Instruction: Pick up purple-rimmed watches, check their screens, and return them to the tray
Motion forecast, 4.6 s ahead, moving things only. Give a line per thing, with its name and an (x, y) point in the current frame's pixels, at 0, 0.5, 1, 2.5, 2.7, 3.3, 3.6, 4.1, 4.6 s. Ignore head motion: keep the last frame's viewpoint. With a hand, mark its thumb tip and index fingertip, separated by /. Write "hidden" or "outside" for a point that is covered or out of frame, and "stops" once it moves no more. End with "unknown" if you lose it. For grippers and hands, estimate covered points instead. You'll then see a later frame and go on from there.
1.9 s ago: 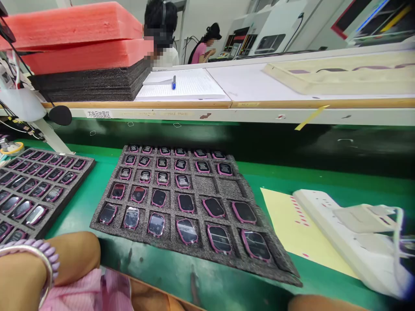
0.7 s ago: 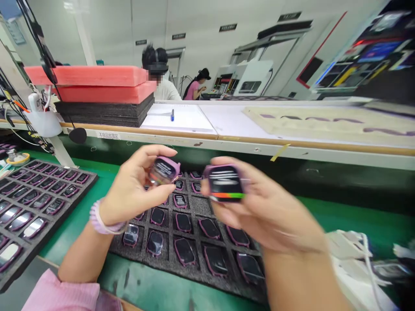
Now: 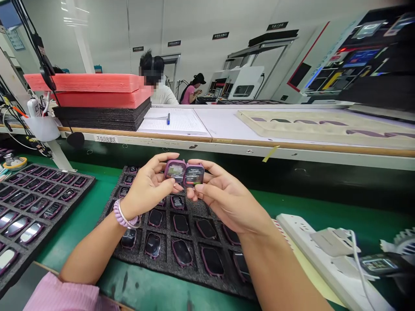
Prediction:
purple-rimmed smartwatch: (175, 171) (180, 177) (178, 174) (150, 150) (163, 128) (173, 69) (171, 64) (163, 117) (152, 83)
purple-rimmed smartwatch: (194, 175) (200, 179) (200, 176) (224, 157) (222, 137) (264, 73) (268, 58) (235, 133) (205, 92)
left hand: (180, 182)/(178, 158) (180, 176)/(181, 161) (178, 182)/(181, 159) (158, 159)/(150, 132) (172, 142)/(164, 109) (183, 91)/(177, 29) (179, 85)/(175, 19) (180, 127)/(169, 86) (158, 94)/(154, 62)
right hand: (191, 184)/(188, 164) (192, 182)/(191, 168) (195, 184)/(193, 163) (221, 168)/(224, 145) (219, 150)/(220, 124) (259, 94)/(256, 52) (262, 84)/(260, 39) (233, 140)/(225, 111) (204, 101)/(204, 77)

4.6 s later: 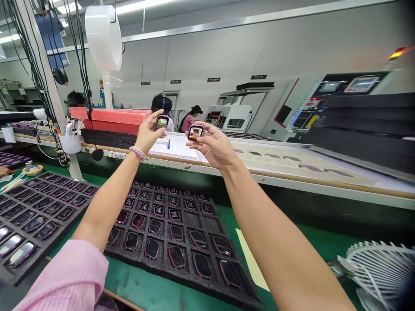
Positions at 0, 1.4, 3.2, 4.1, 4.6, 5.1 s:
purple-rimmed smartwatch: (162, 123) (171, 178) (153, 166) (196, 211) (196, 217) (193, 218)
purple-rimmed smartwatch: (195, 133) (190, 182) hidden (220, 211) (214, 223) (211, 224)
left hand: (165, 130)/(164, 111) (176, 183)/(174, 169) (146, 164)/(149, 154) (194, 220)/(197, 207) (195, 224)/(194, 206) (124, 216)/(119, 213)
right hand: (194, 139)/(195, 124) (189, 184)/(188, 174) unknown

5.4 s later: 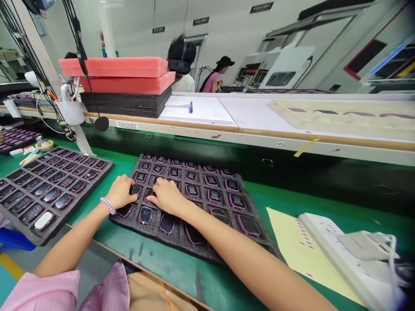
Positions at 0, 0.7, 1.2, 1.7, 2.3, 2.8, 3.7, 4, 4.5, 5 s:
purple-rimmed smartwatch: (135, 190) (178, 138) (181, 146) (183, 155) stops
purple-rimmed smartwatch: (150, 194) (206, 157) (212, 156) (215, 157) (219, 157) (222, 157) (219, 159) (218, 158) (219, 159) (214, 162)
left hand: (136, 194)/(133, 186) (178, 133)/(187, 137) (192, 151)/(186, 144) (194, 163)/(189, 149) stops
right hand: (148, 197)/(153, 195) (211, 159)/(205, 153) (214, 164)/(208, 152) (217, 165)/(208, 153) (221, 163)/(209, 152) (222, 164)/(213, 151) (223, 166)/(212, 153) (223, 165)/(212, 153) (222, 166)/(211, 154) (217, 170)/(206, 156)

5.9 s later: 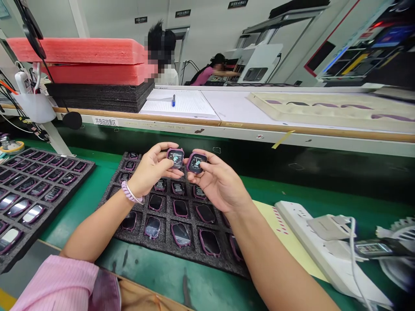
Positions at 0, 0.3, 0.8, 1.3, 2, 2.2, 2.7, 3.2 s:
right hand: (198, 162)/(194, 152) (193, 167)/(192, 153) (192, 166)/(191, 153) (191, 170)/(190, 154) (194, 163)/(193, 155) (192, 166)/(193, 156) stops

